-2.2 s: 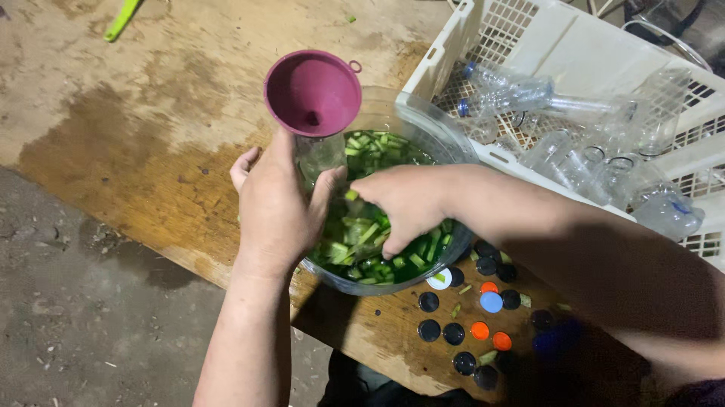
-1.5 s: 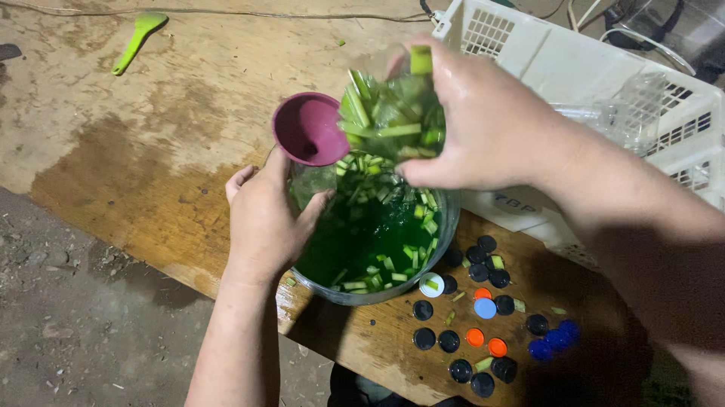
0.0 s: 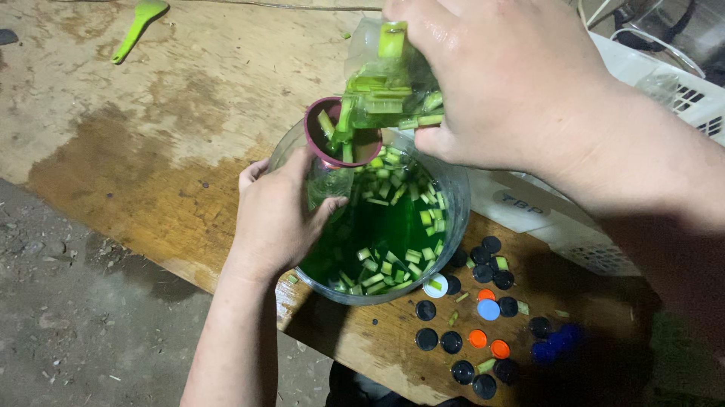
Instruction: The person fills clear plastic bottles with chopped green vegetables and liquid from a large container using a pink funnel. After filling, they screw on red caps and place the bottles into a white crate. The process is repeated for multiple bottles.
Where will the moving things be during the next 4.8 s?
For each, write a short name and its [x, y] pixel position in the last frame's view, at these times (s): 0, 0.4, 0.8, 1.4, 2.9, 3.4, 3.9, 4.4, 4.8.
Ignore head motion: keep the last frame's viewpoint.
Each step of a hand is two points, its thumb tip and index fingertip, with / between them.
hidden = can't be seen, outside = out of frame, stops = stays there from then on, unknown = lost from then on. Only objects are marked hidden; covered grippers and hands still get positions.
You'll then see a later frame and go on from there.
pink funnel: [342, 132] [332, 125] [324, 119] [331, 132] [337, 135] [336, 136] [330, 127] stops
clear plastic scoop cup: [392, 77] [397, 67] [417, 69] [394, 77] [384, 75] [384, 71] [412, 176] [389, 220] [385, 214]
right hand: [418, 120]/[404, 27] [415, 122]/[414, 18] [423, 126]/[439, 9] [410, 118]/[384, 4] [414, 115]/[376, 24] [429, 97]/[388, 24] [433, 214]/[390, 129] [390, 214]/[368, 194] [382, 203]/[373, 193]

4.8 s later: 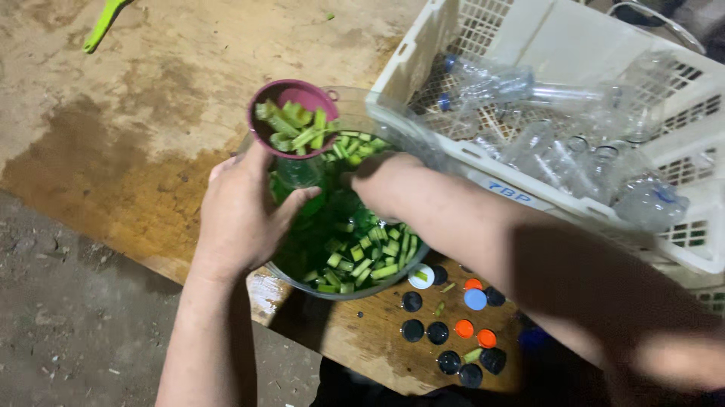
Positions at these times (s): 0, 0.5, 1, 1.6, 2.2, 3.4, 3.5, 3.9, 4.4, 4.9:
pink funnel: [292, 119] [271, 110] [274, 113] [300, 123] [304, 124] [290, 118] [290, 119] [288, 119] [309, 137] [357, 128]
clear plastic scoop cup: [368, 206] [344, 218] [356, 134] [360, 73] [351, 66] [384, 115] [389, 110] [360, 225] [359, 250] [359, 250]
left hand: [315, 195]/[292, 137] [304, 186]/[275, 135] [308, 186]/[281, 133] [314, 195]/[292, 141] [316, 198]/[294, 140] [314, 193]/[288, 136] [314, 193]/[288, 137] [314, 194]/[287, 136] [317, 200]/[293, 138] [318, 203]/[299, 148]
right hand: [364, 194]/[356, 184] [375, 248]/[334, 195] [385, 185]/[359, 89] [391, 122]/[375, 8] [388, 112]/[370, 2] [408, 168]/[402, 69] [408, 170]/[397, 67] [389, 255]/[359, 197] [332, 188]/[335, 107] [358, 156]/[376, 126]

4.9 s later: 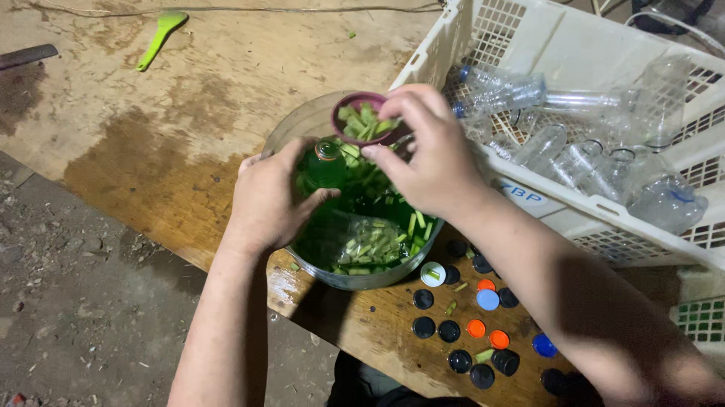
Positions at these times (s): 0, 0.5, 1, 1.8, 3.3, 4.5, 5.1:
pink funnel: [366, 120] [373, 144] [375, 166] hidden [430, 203] stops
clear plastic bottle: [323, 172] [326, 181] [337, 185] [333, 177] [583, 360] outside outside
orange bottle cap: [498, 339] [498, 339] [498, 339] [498, 339] hidden outside outside
left hand: [333, 195]/[317, 144] [327, 205]/[340, 155] [323, 199]/[351, 163] [343, 192]/[328, 139] [592, 389]/[607, 325] outside outside
right hand: [369, 149]/[385, 120] [376, 162]/[383, 137] [379, 170]/[380, 150] [378, 182]/[377, 159] [517, 331]/[515, 306] outside outside

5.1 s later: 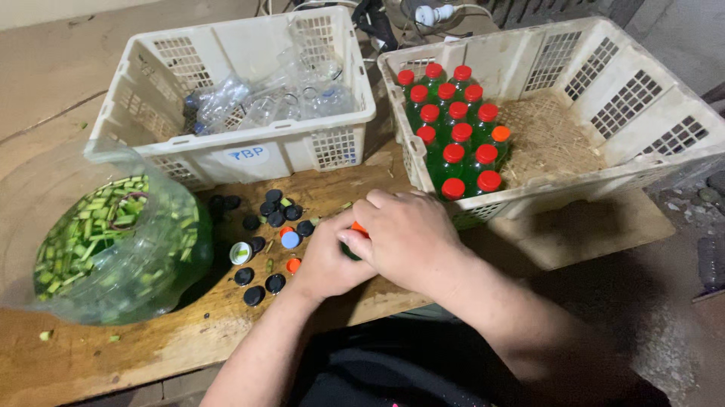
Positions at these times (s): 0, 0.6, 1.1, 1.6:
clear plastic bottle: [352, 245] [526, 129] [521, 143] [500, 158]
orange bottle cap: [359, 228] [563, 71] [548, 101] [508, 138]
left hand: [387, 255]/[382, 229] [536, 151]/[540, 81] [514, 138]/[524, 102] [493, 144]/[508, 126]
right hand: [348, 238]/[368, 224] [537, 99]/[558, 84] [531, 121]/[545, 106] [500, 154]/[507, 145]

